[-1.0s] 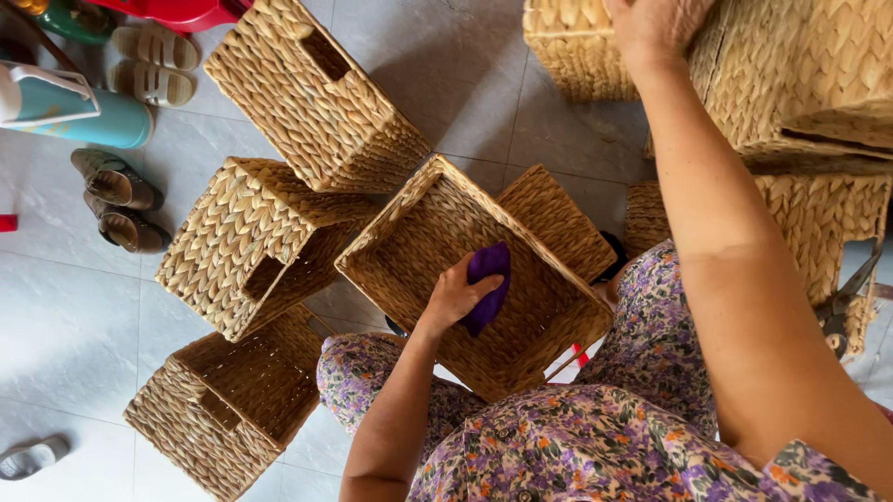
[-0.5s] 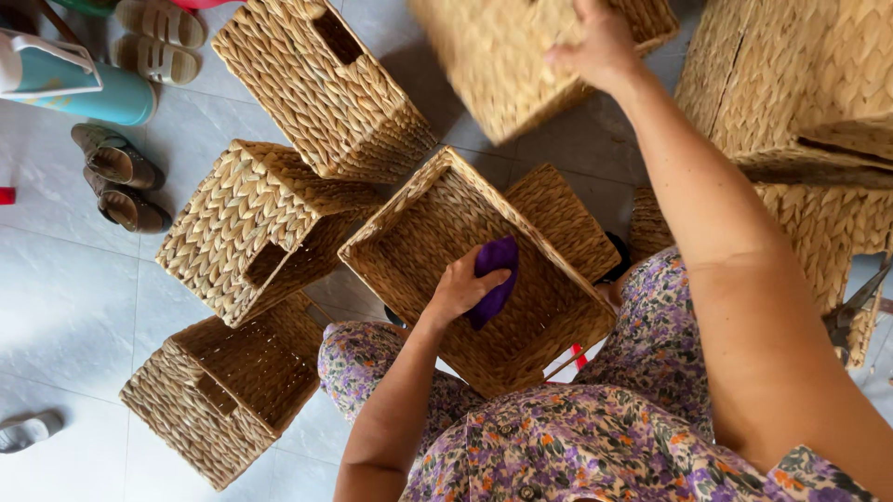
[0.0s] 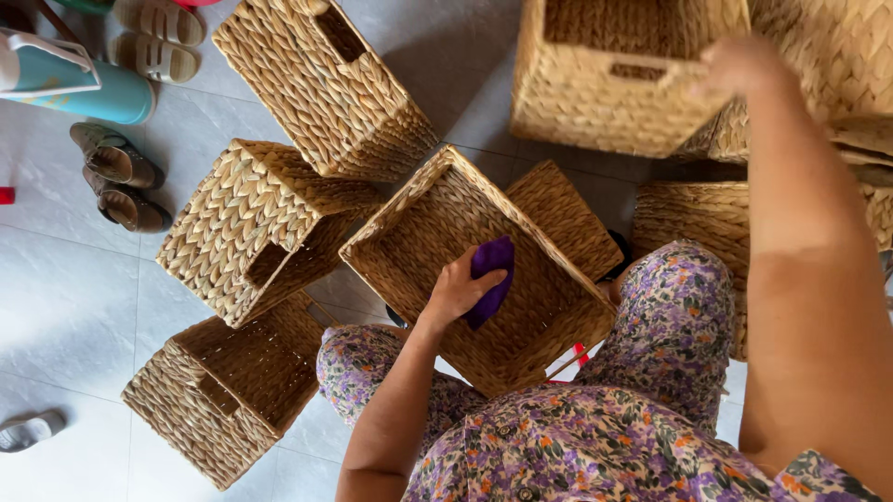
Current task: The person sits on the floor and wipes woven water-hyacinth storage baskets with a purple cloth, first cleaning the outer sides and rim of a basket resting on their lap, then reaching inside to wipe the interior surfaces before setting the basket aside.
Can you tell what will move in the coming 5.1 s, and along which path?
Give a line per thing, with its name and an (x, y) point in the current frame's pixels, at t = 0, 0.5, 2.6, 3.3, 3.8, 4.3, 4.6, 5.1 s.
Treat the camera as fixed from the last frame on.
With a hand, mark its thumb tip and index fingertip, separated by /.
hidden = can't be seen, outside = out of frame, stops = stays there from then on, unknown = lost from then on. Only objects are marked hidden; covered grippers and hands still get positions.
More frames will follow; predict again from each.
purple cloth: (488, 280) (495, 282) (500, 283) (499, 286) (509, 316) (419, 278) (392, 288) (376, 289)
shallow woven basket: (474, 272) (474, 272) (474, 272) (474, 272) (474, 272) (484, 281) (494, 272) (498, 267)
rectangular woven basket: (625, 70) (619, 86) (598, 110) stops
woven basket with handle slots: (324, 88) (324, 88) hidden (644, 58) (665, 106) stops
left hand: (503, 274)/(489, 254) (509, 277)/(490, 253) (512, 282)/(497, 263) (514, 285)/(497, 265) (524, 310)/(520, 279) (412, 261)/(413, 244) (376, 270)/(377, 252) (349, 275)/(349, 248)
right hand: (677, 104)/(691, 77) (613, 164)/(620, 137) unknown

